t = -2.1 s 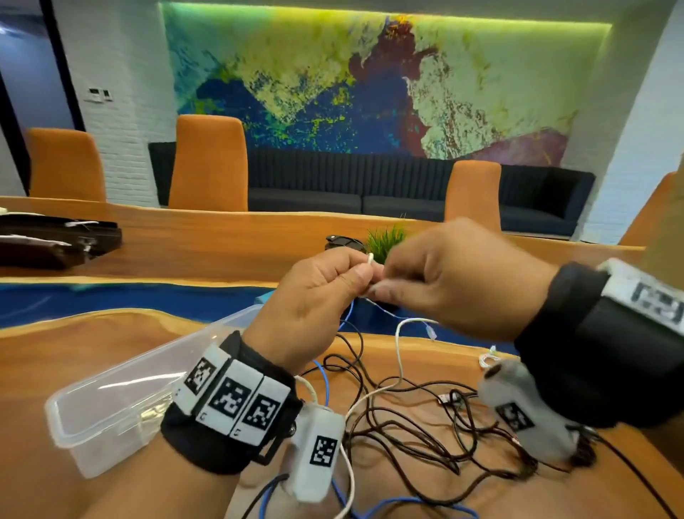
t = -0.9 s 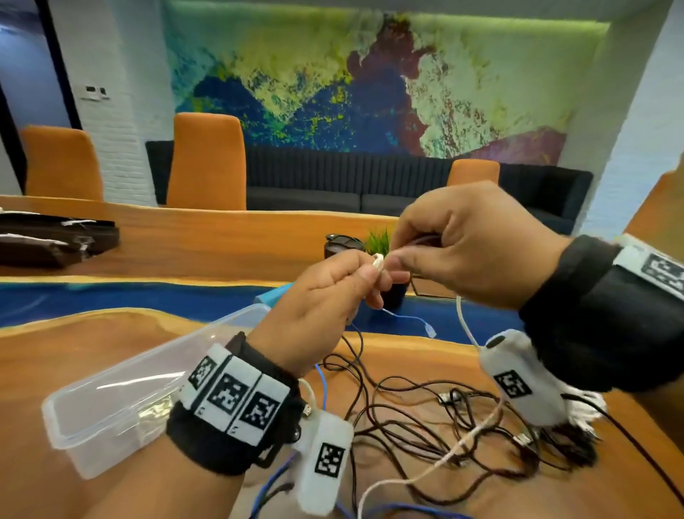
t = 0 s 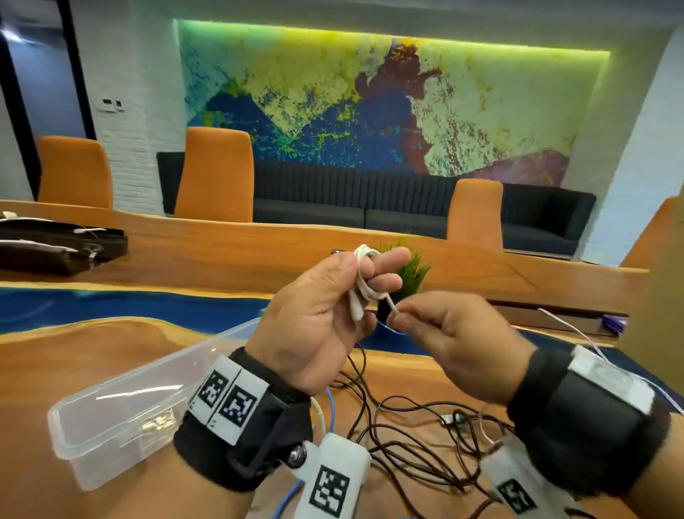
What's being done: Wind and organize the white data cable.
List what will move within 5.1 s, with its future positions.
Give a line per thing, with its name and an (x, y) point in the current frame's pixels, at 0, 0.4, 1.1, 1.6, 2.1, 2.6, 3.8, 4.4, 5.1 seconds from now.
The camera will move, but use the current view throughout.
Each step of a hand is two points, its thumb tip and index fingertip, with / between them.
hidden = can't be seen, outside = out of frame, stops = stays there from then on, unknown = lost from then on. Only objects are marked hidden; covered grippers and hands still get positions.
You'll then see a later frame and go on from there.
white data cable: (367, 278) (393, 297) (422, 330) (414, 328) (354, 296) (408, 321) (354, 283) (408, 320) (407, 319)
left hand: (356, 258)/(375, 278) (381, 295)/(393, 321) (426, 321)/(417, 344) (403, 316)/(413, 316) (341, 284)/(356, 280) (392, 312)/(401, 312) (335, 278)/(342, 277) (392, 310)/(403, 306) (388, 305)/(401, 295)
right hand: (396, 317)/(391, 331) (410, 274)/(400, 280) (426, 307)/(417, 322) (422, 312)/(413, 325) (452, 328)/(445, 334) (453, 306)/(449, 308) (451, 315)/(436, 308) (436, 317)/(423, 314) (408, 347)/(398, 334)

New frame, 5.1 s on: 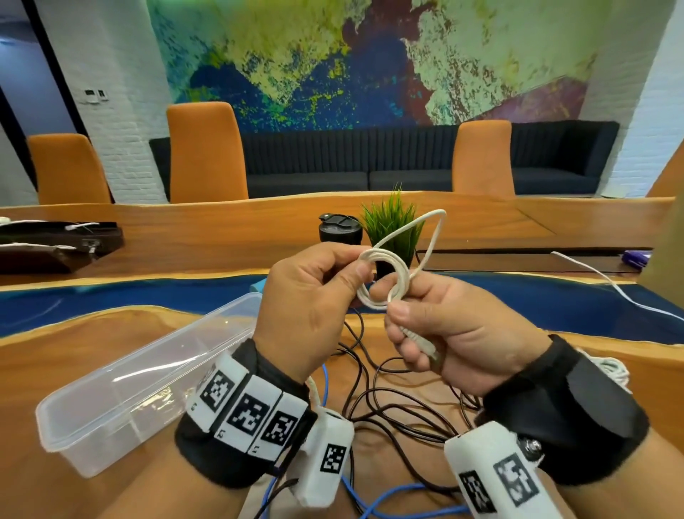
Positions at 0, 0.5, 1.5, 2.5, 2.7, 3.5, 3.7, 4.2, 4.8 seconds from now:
white data cable: (384, 277) (354, 251) (393, 277) (404, 298) (411, 306) (381, 291) (388, 293) (401, 325) (399, 315)
left hand: (362, 264)/(375, 251) (329, 245)/(337, 241) (369, 261)/(378, 255) (391, 276)/(406, 287) (395, 283)/(409, 290) (371, 277)/(387, 292) (384, 280)/(396, 293) (392, 317)/(398, 320) (394, 295)/(405, 291)
right hand: (385, 307)/(375, 294) (429, 292)/(419, 297) (411, 287)/(384, 272) (411, 288)/(414, 289) (421, 268)/(424, 269) (387, 304)/(378, 294) (384, 304)/(392, 313) (395, 280)/(396, 309) (399, 302)/(387, 314)

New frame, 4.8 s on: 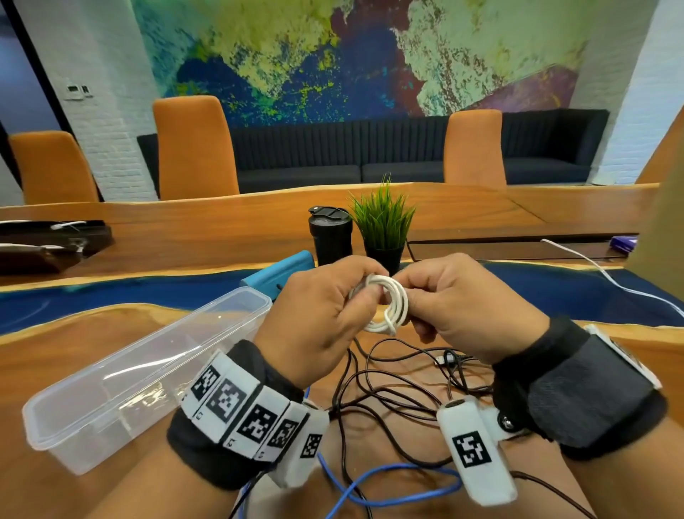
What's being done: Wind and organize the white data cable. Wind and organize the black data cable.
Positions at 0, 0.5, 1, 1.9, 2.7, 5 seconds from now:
white data cable: (386, 304) (363, 284) (360, 287) (394, 308) (527, 301) (518, 339)
left hand: (380, 284)/(391, 280) (371, 273)/(360, 274) (360, 272)/(335, 245) (389, 285)/(389, 278) (342, 236)/(341, 217) unknown
right hand: (385, 291)/(373, 303) (373, 289)/(370, 284) (377, 286)/(373, 277) (389, 273)/(395, 274) (534, 294)/(540, 297) unknown

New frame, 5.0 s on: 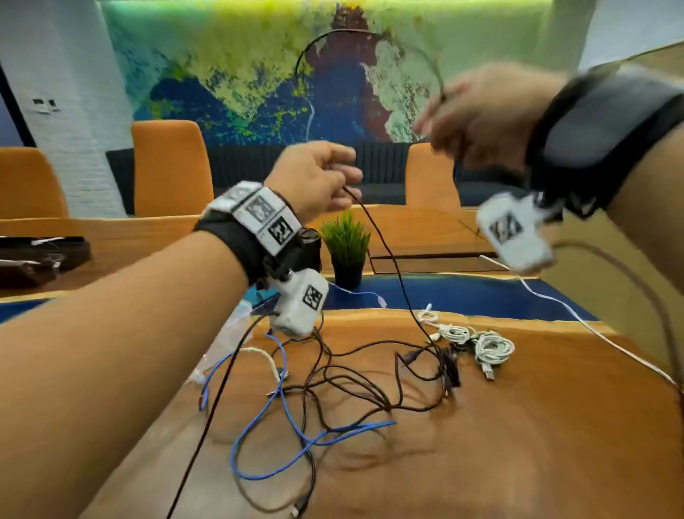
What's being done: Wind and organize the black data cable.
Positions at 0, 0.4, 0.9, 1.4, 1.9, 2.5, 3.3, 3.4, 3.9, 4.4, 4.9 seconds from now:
black data cable: hidden (407, 203) (408, 196) (382, 212) (378, 232) (339, 222) (294, 249) (294, 255) (296, 259) (297, 260) (317, 266)

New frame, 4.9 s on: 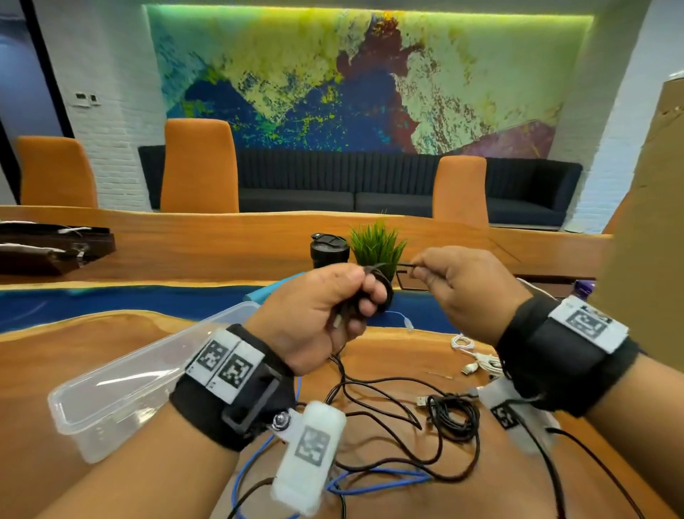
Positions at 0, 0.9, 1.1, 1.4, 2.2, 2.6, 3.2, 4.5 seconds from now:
black data cable: (374, 289) (387, 299) (389, 296) (375, 292) (373, 293) (373, 289) (366, 281) (350, 283)
left hand: (369, 275)/(374, 287) (378, 282)/(389, 303) (380, 282)/(388, 292) (368, 285)/(376, 278) (359, 289)/(364, 288) (358, 284)/(366, 282) (352, 276)/(358, 274) (335, 276)/(343, 273)
right hand: (418, 268)/(412, 277) (393, 285)/(381, 287) (392, 279)/(385, 288) (385, 282)/(372, 282) (444, 265)/(435, 264) (423, 275)/(416, 272) (403, 295)/(388, 294) (423, 284)/(413, 291)

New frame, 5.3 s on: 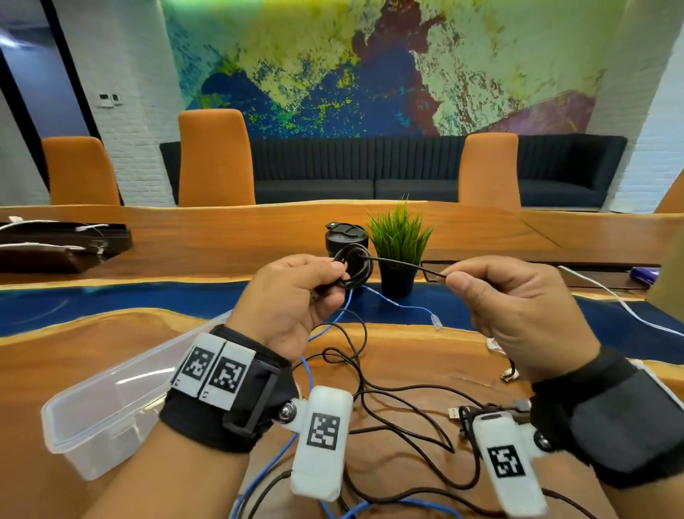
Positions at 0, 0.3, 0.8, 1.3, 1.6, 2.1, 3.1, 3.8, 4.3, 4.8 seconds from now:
black data cable: (353, 265) (407, 283) (409, 283) (403, 280) (355, 266) (419, 312) (426, 330) (415, 320) (400, 309) (419, 320)
left hand: (337, 267)/(342, 269) (389, 282)/(392, 284) (391, 276)/(398, 271) (381, 274)/(388, 269) (337, 260)/(339, 257) (403, 297)/(413, 305) (419, 311)/(425, 301) (412, 301)/(429, 297) (399, 296)/(398, 284) (414, 320)/(427, 304)
right hand: (452, 279)/(442, 281) (444, 286)/(436, 290) (429, 285)/(402, 288) (414, 307)/(404, 291) (408, 328)/(392, 331) (418, 302)/(417, 306) (437, 288)/(423, 308) (416, 308)/(425, 331) (412, 305)/(407, 301) (438, 282)/(429, 299)

